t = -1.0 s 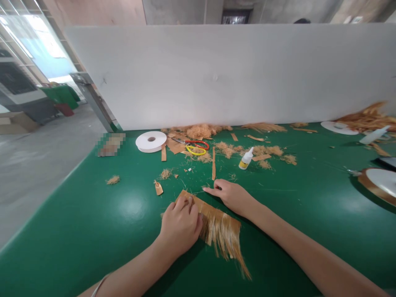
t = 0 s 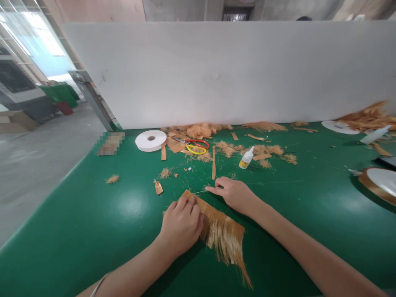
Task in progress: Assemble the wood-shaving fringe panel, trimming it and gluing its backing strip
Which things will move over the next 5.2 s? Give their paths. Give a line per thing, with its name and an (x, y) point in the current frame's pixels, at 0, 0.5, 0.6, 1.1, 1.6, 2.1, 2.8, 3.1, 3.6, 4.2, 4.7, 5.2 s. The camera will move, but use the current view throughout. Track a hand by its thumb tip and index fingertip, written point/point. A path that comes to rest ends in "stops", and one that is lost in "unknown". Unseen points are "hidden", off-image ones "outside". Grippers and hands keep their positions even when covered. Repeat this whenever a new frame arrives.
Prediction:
tan wood-shaving fringe panel: (217, 229) (217, 229) (217, 229) (207, 239) (206, 238) (205, 236) (204, 237) (205, 238) (204, 238) (202, 239) stops
thin green wire stem: (229, 185) (234, 183) (234, 182) (245, 188) (240, 188) stops
left hand: (201, 212)/(197, 211) (200, 211)/(199, 211) (200, 211)/(199, 211) (202, 214)/(201, 210) (197, 210)/(194, 210) (193, 209)/(190, 208) (193, 208)/(190, 208) (193, 208)/(189, 209) (193, 207)/(190, 208) (193, 207)/(192, 205) (192, 207)/(191, 208) (186, 208)/(191, 206)
right hand: (217, 188)/(207, 188) (227, 187)/(212, 189) (227, 186)/(213, 188) (217, 188)/(209, 190) (214, 187)/(206, 189) (212, 188)/(205, 189) (214, 188)/(206, 191) stops

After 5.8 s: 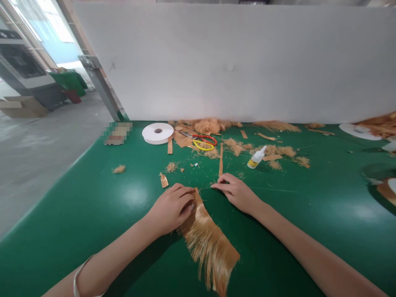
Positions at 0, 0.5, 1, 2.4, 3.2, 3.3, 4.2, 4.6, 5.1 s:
tan wood-shaving fringe panel: (204, 236) (205, 235) (204, 235) (205, 236) (203, 235) (203, 235) (204, 236) (203, 229) (203, 223)
thin green wire stem: (246, 187) (246, 187) (247, 188) (246, 188) (247, 187) (248, 187) (246, 183) (280, 186) (293, 197)
left hand: (191, 203)/(198, 202) (192, 204)/(197, 201) (191, 203)/(196, 202) (190, 205)/(197, 198) (191, 204)/(198, 198) (191, 204)/(198, 198) (192, 205)/(197, 198) (199, 214)/(200, 190) (201, 211)/(205, 181)
right hand: (220, 187)/(210, 189) (221, 187)/(211, 189) (220, 185)/(211, 186) (220, 187)/(210, 191) (222, 187)/(211, 191) (222, 187)/(211, 192) (226, 187)/(218, 192) (243, 178)/(238, 178) (250, 175)/(243, 176)

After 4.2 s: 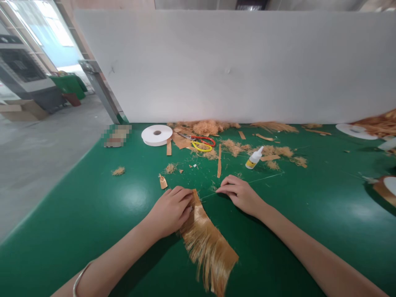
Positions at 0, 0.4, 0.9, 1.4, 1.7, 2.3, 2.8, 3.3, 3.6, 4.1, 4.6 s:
tan wood-shaving fringe panel: (202, 237) (201, 230) (200, 223) (196, 220) (193, 225) (193, 223) (196, 212) stops
small white glue bottle with yellow label: (254, 158) (254, 158) (254, 158) (254, 158) (254, 158) (254, 158) (254, 158) (254, 158) (254, 158) (254, 158) (243, 152)
thin green wire stem: (244, 183) (277, 186) (289, 197) (284, 197) (257, 192) (256, 186) (255, 185) (275, 187) hidden hidden hidden
left hand: (190, 206)/(196, 199) (197, 215)/(198, 191) (199, 212)/(203, 182) (220, 285)/(229, 262) (196, 212)/(204, 200) (196, 206)/(201, 183) (198, 194)/(200, 176) (198, 198)/(201, 179) (197, 197)/(201, 180) (196, 197)/(200, 182) (197, 189)/(202, 179)
right hand: (224, 188)/(216, 193) (241, 179)/(236, 178) (248, 176)/(241, 177) (243, 178)/(237, 176) (228, 189)/(222, 188) (223, 187)/(216, 184) (224, 181)/(217, 178) (238, 172)/(231, 173) (240, 170)/(236, 171) (246, 162)/(257, 157) (243, 157)/(241, 160)

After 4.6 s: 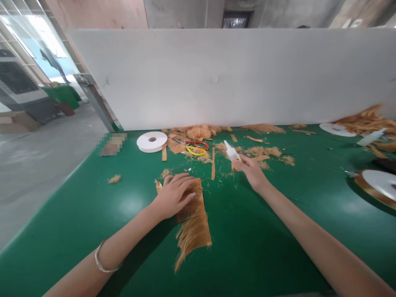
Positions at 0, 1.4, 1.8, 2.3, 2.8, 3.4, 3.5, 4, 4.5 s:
small white glue bottle with yellow label: (233, 155) (241, 141) (247, 140) (247, 135) (254, 133) (247, 132) (248, 131) (250, 134) (253, 136)
left hand: (191, 193)/(196, 183) (226, 152)/(225, 149) (206, 137)/(207, 142) (197, 142)/(198, 147) (194, 146)/(195, 151) (230, 144)/(227, 130) (237, 140)/(235, 131) (220, 138)/(220, 143) (196, 132)/(198, 136)
right hand: (232, 160)/(232, 162) (244, 136)/(240, 137) (251, 134)/(247, 135) (250, 132)/(251, 130) (250, 133)/(254, 129) (245, 131)/(247, 128) (241, 132)/(243, 129) (249, 131)/(250, 131) (259, 133)/(256, 135)

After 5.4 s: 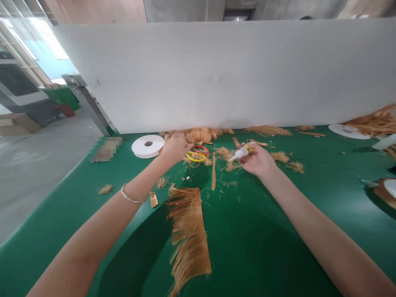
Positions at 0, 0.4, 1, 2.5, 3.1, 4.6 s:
small white glue bottle with yellow label: (242, 153) (231, 153) (203, 173) (288, 128) (255, 134) (217, 178)
left hand: (191, 143)/(186, 149) (177, 181)/(182, 181) (184, 217)/(190, 205) (174, 145)/(172, 142) (167, 138)/(165, 134) (182, 195)/(183, 195)
right hand: (247, 143)/(246, 144) (236, 142)/(234, 144) (196, 177)/(196, 170) (288, 121)/(295, 118) (259, 121)/(258, 120) (207, 183)/(211, 178)

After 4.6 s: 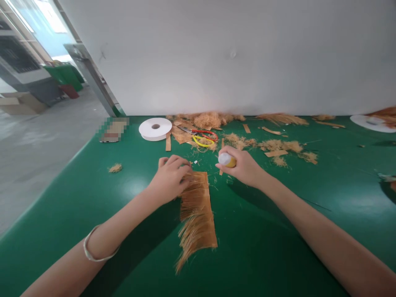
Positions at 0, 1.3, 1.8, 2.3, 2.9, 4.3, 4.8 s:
small white glue bottle with yellow label: (227, 161) (219, 177) (222, 174) (249, 153) (212, 179) (215, 173) (237, 153)
left hand: (190, 176)/(191, 176) (202, 199)/(203, 183) (202, 198)/(203, 183) (202, 199)/(203, 184) (204, 201)/(201, 196) (204, 206)/(200, 199) (204, 202)/(201, 198)
right hand: (217, 166)/(220, 161) (218, 176)/(216, 180) (222, 175)/(220, 178) (256, 156)/(251, 156) (211, 183)/(212, 181) (213, 177)/(213, 175) (236, 158)/(236, 157)

